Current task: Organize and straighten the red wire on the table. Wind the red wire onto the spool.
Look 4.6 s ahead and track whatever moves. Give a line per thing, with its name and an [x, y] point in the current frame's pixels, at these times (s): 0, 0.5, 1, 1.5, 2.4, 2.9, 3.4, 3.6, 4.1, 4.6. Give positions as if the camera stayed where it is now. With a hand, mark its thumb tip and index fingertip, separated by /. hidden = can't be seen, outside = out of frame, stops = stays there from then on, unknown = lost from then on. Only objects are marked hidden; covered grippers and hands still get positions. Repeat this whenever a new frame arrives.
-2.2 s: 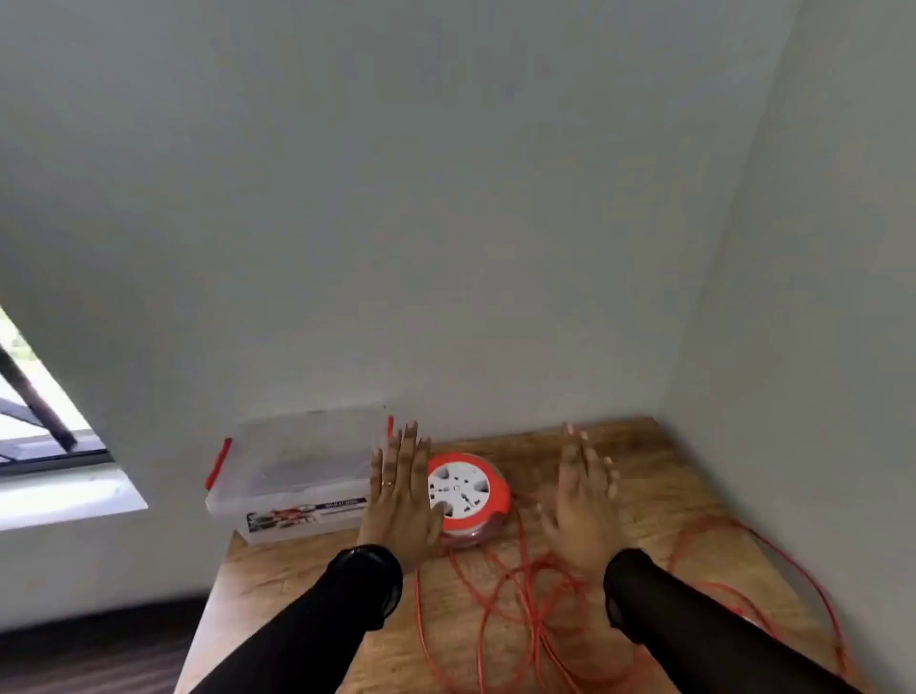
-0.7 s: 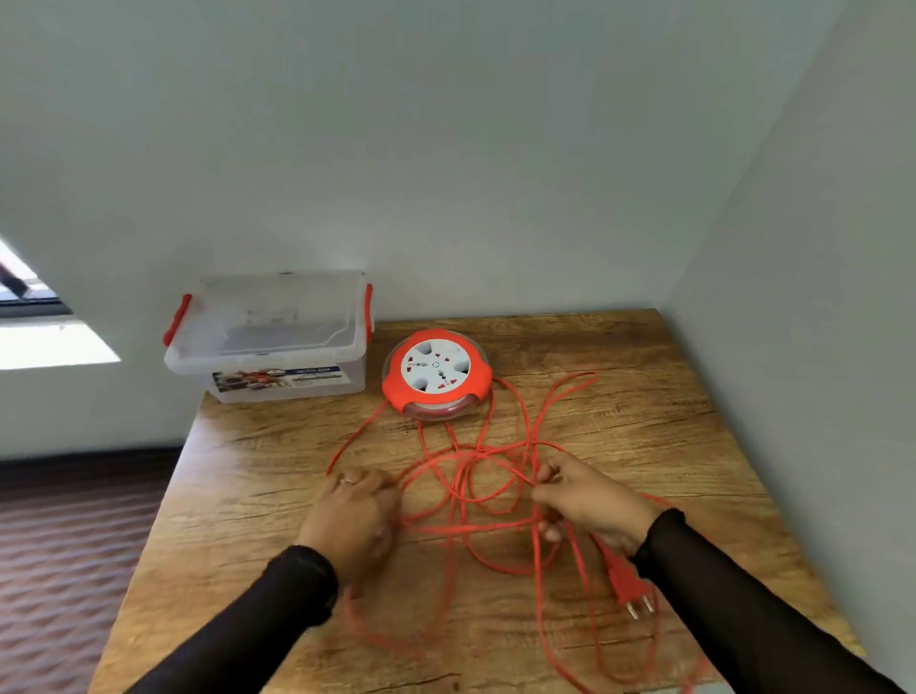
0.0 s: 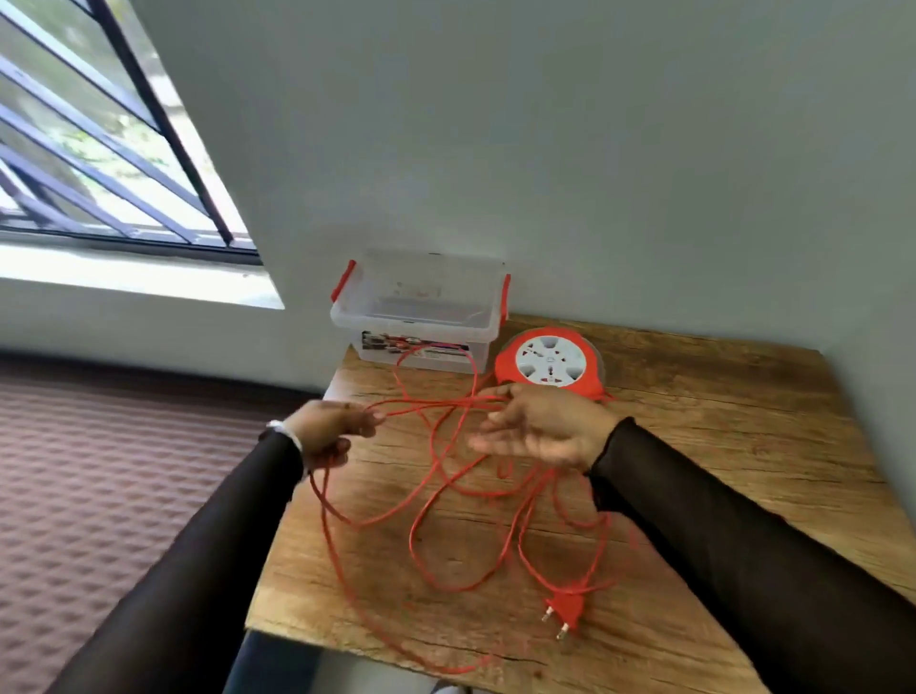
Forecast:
red wire with plug: [465, 494] [446, 458] [493, 430] [510, 383] [550, 441] stops
round red and white extension spool: [551, 365] [547, 368] [652, 405] [763, 509] [664, 542] [662, 514] [664, 489] [665, 492] [690, 509] [693, 510]
left hand: [383, 421]/[380, 422] [600, 496]/[567, 423] [548, 551]/[590, 521] [557, 493]/[575, 438] [650, 548]/[640, 492] [642, 534]/[632, 496] [645, 533]/[620, 500] [644, 528]/[623, 481] [674, 532]/[663, 470] [670, 540]/[664, 470]
right hand: [495, 425]/[475, 404] [540, 379]/[539, 350] [614, 427]/[652, 380] [718, 561]/[779, 478] [728, 583]/[669, 568] [694, 542]/[646, 503] [661, 502]/[649, 499] [694, 518]/[684, 521] [773, 578]/[695, 515] [719, 576]/[674, 510]

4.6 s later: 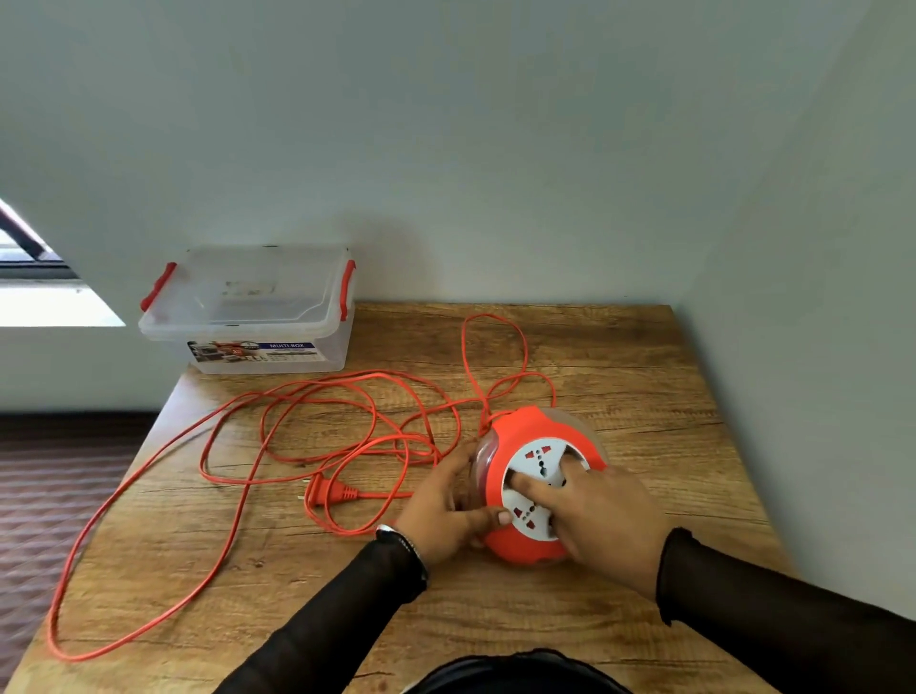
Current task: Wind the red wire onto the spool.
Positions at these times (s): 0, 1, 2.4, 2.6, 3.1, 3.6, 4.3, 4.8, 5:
round red and white extension spool: [540, 482] [567, 452] [579, 423] [582, 430] [557, 464] [557, 464] [564, 460] [569, 447] [560, 450]
left hand: [507, 519]/[501, 448] [507, 423]/[499, 416] [563, 472]/[547, 431] [558, 488]/[548, 439] [519, 467]/[506, 385] [520, 459]/[504, 373] [529, 469]/[485, 388] [534, 472]/[489, 397] [523, 468]/[499, 403]
right hand: [563, 544]/[518, 485] [556, 436]/[578, 415] [569, 406]/[583, 402] [595, 417]/[581, 440] [608, 497]/[558, 461] [593, 473]/[514, 473] [543, 468]/[559, 405] [570, 451]/[553, 456] [600, 467]/[595, 450]

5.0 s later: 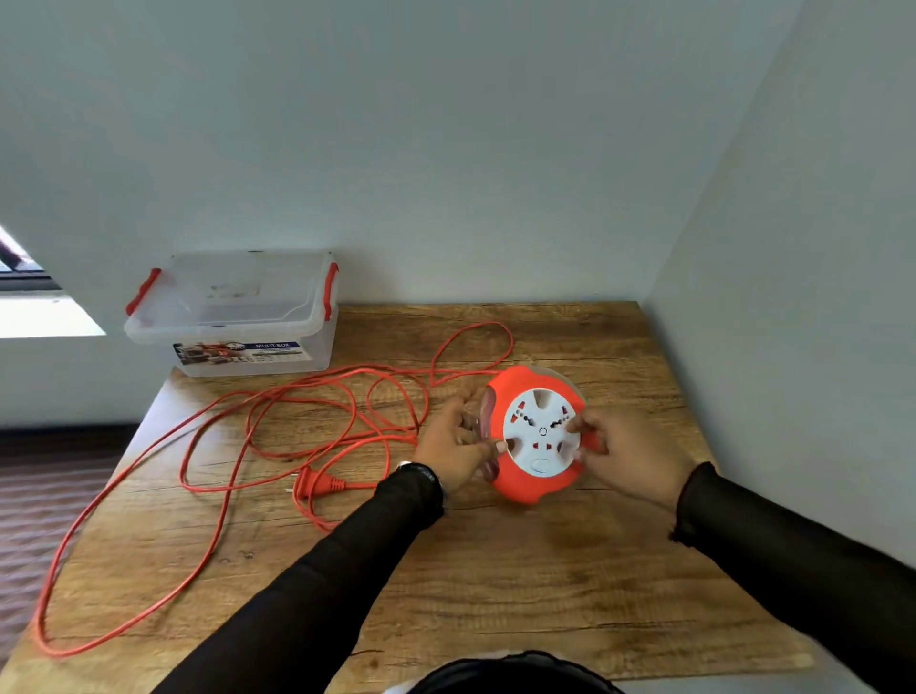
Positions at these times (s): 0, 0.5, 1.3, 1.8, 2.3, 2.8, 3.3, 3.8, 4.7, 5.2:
round red and white extension spool: [535, 432] [546, 439] [562, 413] [525, 417] [517, 430] [535, 405] [517, 417] [511, 420] [541, 392] [522, 410]
left hand: [502, 450]/[478, 392] [512, 439]/[508, 392] [538, 446]/[512, 410] [487, 405]/[491, 368] [489, 418]/[491, 380] [514, 447]/[498, 415] [505, 457]/[489, 438] [481, 423]/[496, 385] [509, 430]/[496, 395] [485, 428]/[484, 390]
right hand: [573, 446]/[568, 431] [565, 457]/[510, 440] [544, 412]/[543, 424] [566, 448]/[523, 406] [538, 457]/[488, 426] [518, 421]/[544, 377] [528, 430]/[513, 439] [547, 451]/[494, 415] [529, 401]/[536, 409] [549, 427]/[543, 443]

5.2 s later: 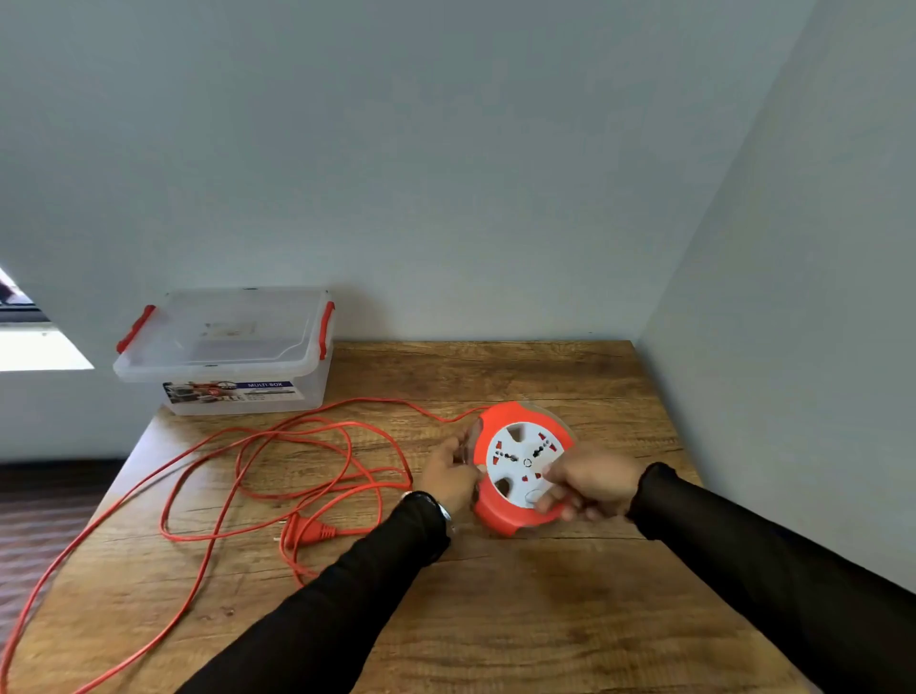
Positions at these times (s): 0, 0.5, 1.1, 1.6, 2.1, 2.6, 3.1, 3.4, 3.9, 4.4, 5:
red wire with plug: [298, 484] [298, 484] [298, 484] [298, 484] [284, 473] [279, 478] [264, 469] [211, 486] [204, 497] stops
round red and white extension spool: [521, 465] [507, 479] [517, 467] [526, 477] [524, 464] [524, 464] [524, 464] [524, 464] [550, 480] [524, 467] [499, 433]
left hand: [481, 474]/[480, 433] [479, 460]/[488, 418] [487, 475]/[488, 432] [515, 502]/[492, 483] [411, 462]/[395, 450] [287, 489]/[297, 478] [306, 469]/[298, 469] [378, 430]/[377, 397] [523, 509]/[504, 515] [520, 486]/[499, 480] [492, 467]/[470, 453]
right hand: [547, 474]/[540, 489] [541, 506]/[482, 482] [523, 481]/[498, 432] [508, 469]/[530, 432] [446, 422]/[443, 410] [400, 435]/[392, 412] [466, 339]/[457, 348] [489, 383]/[482, 380] [571, 487]/[534, 445] [545, 475]/[506, 447] [509, 423]/[501, 433]

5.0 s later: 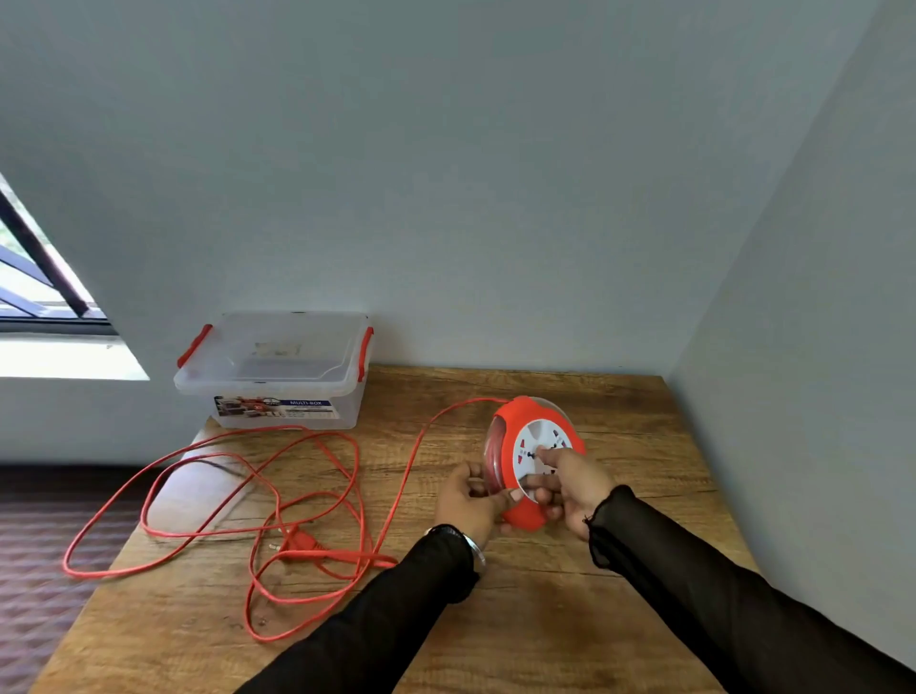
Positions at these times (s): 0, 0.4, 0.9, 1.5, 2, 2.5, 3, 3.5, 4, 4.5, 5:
red wire with plug: [293, 508] [293, 508] [293, 508] [293, 508] [293, 508] [293, 508] [293, 508] [293, 508] [293, 508] [313, 452] [346, 447]
round red and white extension spool: [535, 459] [509, 467] [510, 478] [519, 458] [514, 442] [495, 448] [502, 461] [503, 449] [506, 427] [557, 468] [559, 479]
left hand: [521, 496]/[499, 480] [483, 468]/[481, 452] [483, 465]/[484, 455] [487, 470]/[473, 440] [486, 464]/[460, 433] [463, 452]/[457, 422] [477, 452]/[480, 424] [474, 457]/[465, 422] [486, 446]/[472, 415] [475, 454]/[446, 440] [437, 466]/[431, 458]
right hand: [538, 452]/[530, 462] [546, 492]/[517, 459] [525, 501]/[482, 472] [519, 483]/[492, 438] [499, 434]/[533, 425] [521, 471]/[518, 451] [532, 494]/[482, 471] [516, 477]/[476, 445] [489, 441]/[516, 398] [561, 474]/[545, 432] [555, 484]/[548, 450]

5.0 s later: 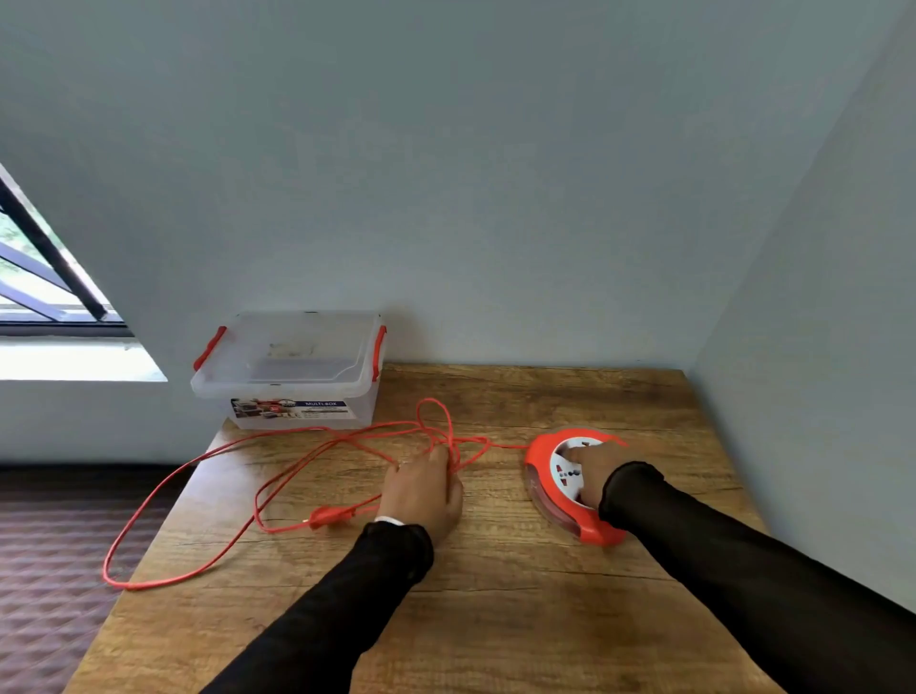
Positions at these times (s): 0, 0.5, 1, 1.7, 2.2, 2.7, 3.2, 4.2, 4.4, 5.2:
red wire with plug: [365, 458] [364, 471] [371, 502] [347, 465] [364, 490] [371, 483] stops
round red and white extension spool: [580, 481] [590, 495] [590, 495] [590, 495] [590, 495] [599, 488] [599, 487] [566, 478] [552, 450] [538, 428]
left hand: [455, 467]/[448, 459] [394, 418]/[386, 434] [382, 420]/[362, 412] [253, 380]/[251, 381] [322, 415]/[331, 433] [527, 482]/[523, 486] [574, 522]/[578, 528] [541, 493]/[525, 474] [529, 475]/[516, 449] [514, 458]/[495, 431]
right hand: [575, 484]/[566, 449] [470, 463]/[477, 452] [494, 447]/[503, 458] [560, 401]/[556, 417] [489, 409]/[488, 388] [613, 476]/[595, 452] [623, 495]/[581, 472] [585, 487]/[538, 468] [555, 473]/[533, 426] [553, 426]/[536, 424]

